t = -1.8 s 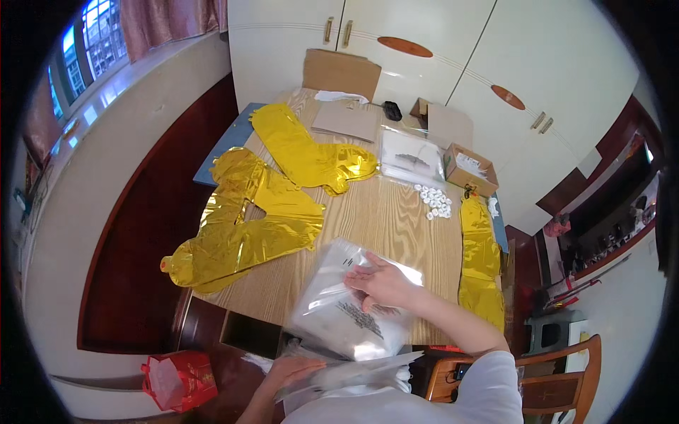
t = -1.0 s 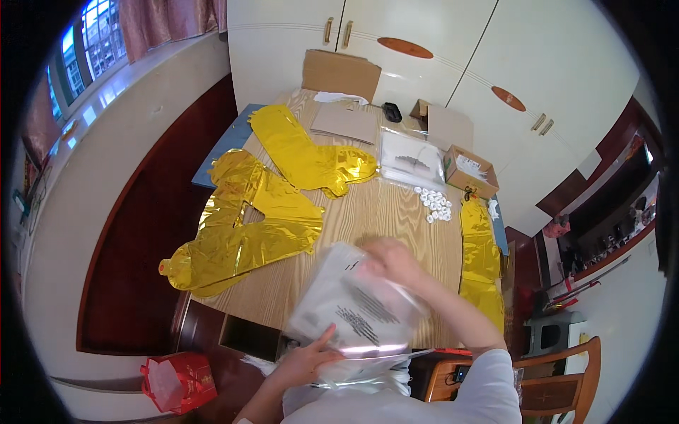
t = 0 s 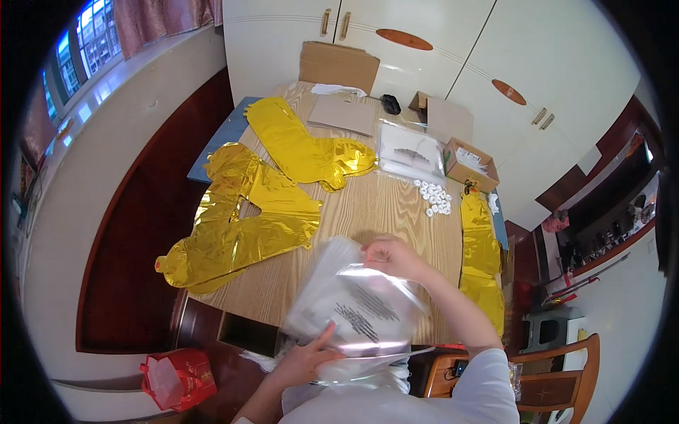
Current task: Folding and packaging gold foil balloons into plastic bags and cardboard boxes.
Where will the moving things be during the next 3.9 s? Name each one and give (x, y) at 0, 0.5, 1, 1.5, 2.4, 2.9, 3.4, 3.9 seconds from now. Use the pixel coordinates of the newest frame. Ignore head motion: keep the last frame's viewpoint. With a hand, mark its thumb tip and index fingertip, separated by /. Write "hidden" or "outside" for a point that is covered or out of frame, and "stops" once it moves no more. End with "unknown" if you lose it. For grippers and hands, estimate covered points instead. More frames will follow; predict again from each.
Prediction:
stack of clear plastic bags: (352, 305) (352, 306) (363, 302) (362, 306) (345, 303) (343, 305) (336, 306) (334, 310)
left hand: (323, 366)/(340, 356) (323, 367)/(341, 358) (229, 326)/(232, 314) (235, 305)/(243, 297) (326, 334)/(322, 325) (295, 355)/(293, 341) (315, 347)/(317, 333) (331, 350)/(323, 331)
right hand: (367, 266)/(369, 260) (370, 288)/(367, 279) (497, 241)/(496, 236) (412, 352)/(402, 342) (385, 353)/(370, 350) (366, 348)/(353, 348) (378, 373)/(369, 366) (370, 308)/(375, 272)

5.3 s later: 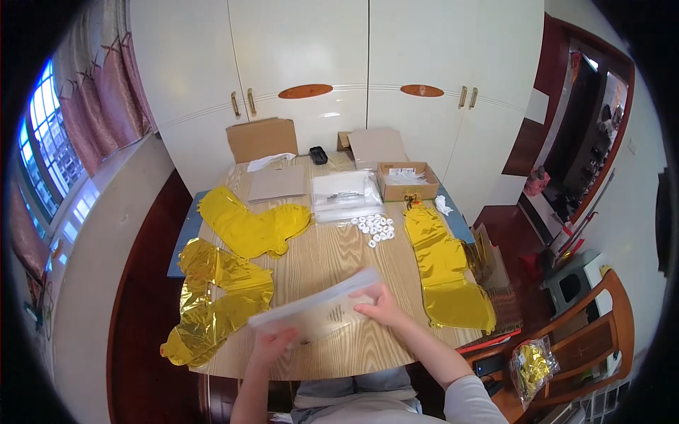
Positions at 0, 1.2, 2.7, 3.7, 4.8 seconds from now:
stack of clear plastic bags: (316, 307) (316, 305) (320, 315) (321, 309) (321, 349)
left hand: (293, 330)/(294, 326) (292, 329)/(291, 322) (293, 322)/(307, 311) (305, 331)/(309, 326) (303, 374)/(296, 361)
right hand: (353, 306)/(360, 270) (369, 296)/(366, 285) (331, 256)/(334, 254) (321, 245)/(321, 241) (312, 301)/(308, 293)

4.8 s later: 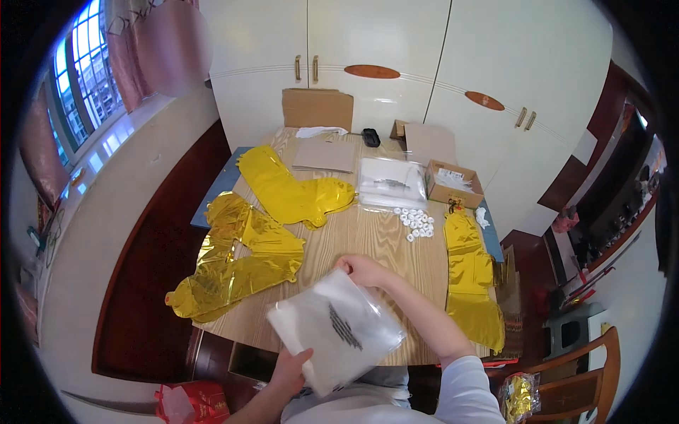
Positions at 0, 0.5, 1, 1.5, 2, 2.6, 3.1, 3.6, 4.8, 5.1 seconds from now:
stack of clear plastic bags: (335, 331) (337, 324) (334, 331) (346, 327) (336, 329) (336, 332) (350, 312) (346, 281) (391, 176) (393, 177)
left hand: (312, 352)/(307, 337) (299, 363)/(272, 337) (316, 373)/(314, 362) (326, 381)/(338, 368) (310, 355)/(324, 353) (313, 363)/(309, 349) (320, 329)/(317, 316) (302, 301)/(304, 301) (390, 189)/(390, 190) (391, 199)/(392, 201)
right hand: (339, 280)/(337, 271) (344, 261)/(344, 257) (402, 315)/(402, 313) (355, 418)/(346, 413) (353, 311)/(367, 282) (351, 308)/(354, 281) (379, 308)/(383, 287) (371, 272)/(372, 252) (378, 275)/(382, 262) (378, 274)/(382, 261)

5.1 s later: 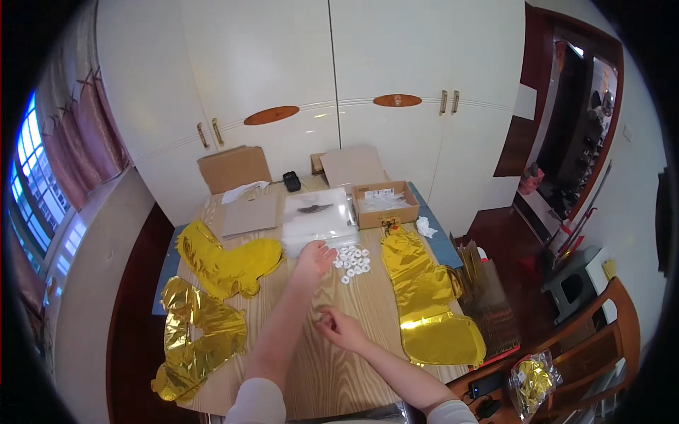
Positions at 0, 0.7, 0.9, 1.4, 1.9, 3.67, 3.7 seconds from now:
left hand: (319, 241)/(322, 241) (250, 283)/(243, 273) (263, 296)/(252, 278) (249, 296)/(252, 283) (256, 261)/(249, 255) (254, 203)/(245, 201) (254, 204)/(246, 202)

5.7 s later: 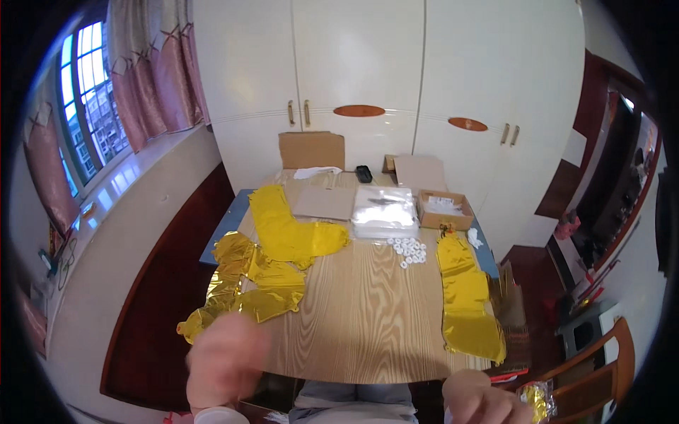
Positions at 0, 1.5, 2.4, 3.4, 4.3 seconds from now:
gold foil letter A balloon: (246, 284) (251, 285) (128, 226) (361, 312) (395, 292)
left hand: (271, 358)/(273, 344) (230, 276)/(228, 276) (102, 198)/(100, 190) (330, 255)/(326, 252) (306, 341)/(294, 303)
right hand: outside (298, 309)/(297, 288) (294, 312)/(293, 292) (413, 329)/(417, 321) (447, 349)/(457, 331)

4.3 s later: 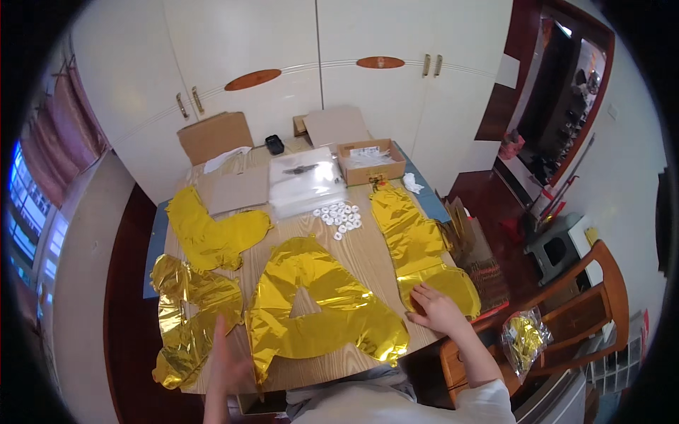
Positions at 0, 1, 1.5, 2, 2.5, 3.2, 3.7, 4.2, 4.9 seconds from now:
gold foil letter L balloon: (418, 252) (419, 251) (421, 253) (426, 259) (447, 226) (515, 251) (482, 228) (468, 221) (350, 310)
left hand: (258, 358)/(230, 322) (334, 348)/(334, 317) (374, 303)/(377, 290) (408, 283)/(413, 262) (413, 263)/(411, 228) (410, 263)/(410, 226) (434, 303)/(441, 277) (405, 262)/(409, 257) (328, 278)/(315, 251)
right hand: (411, 315)/(416, 292) (414, 294)/(416, 295) (419, 289)/(422, 294) (455, 251)/(456, 254) (488, 207)/(487, 208) (538, 207)/(540, 204) (516, 188)/(519, 186) (421, 269)/(414, 257) (338, 378)/(332, 372)

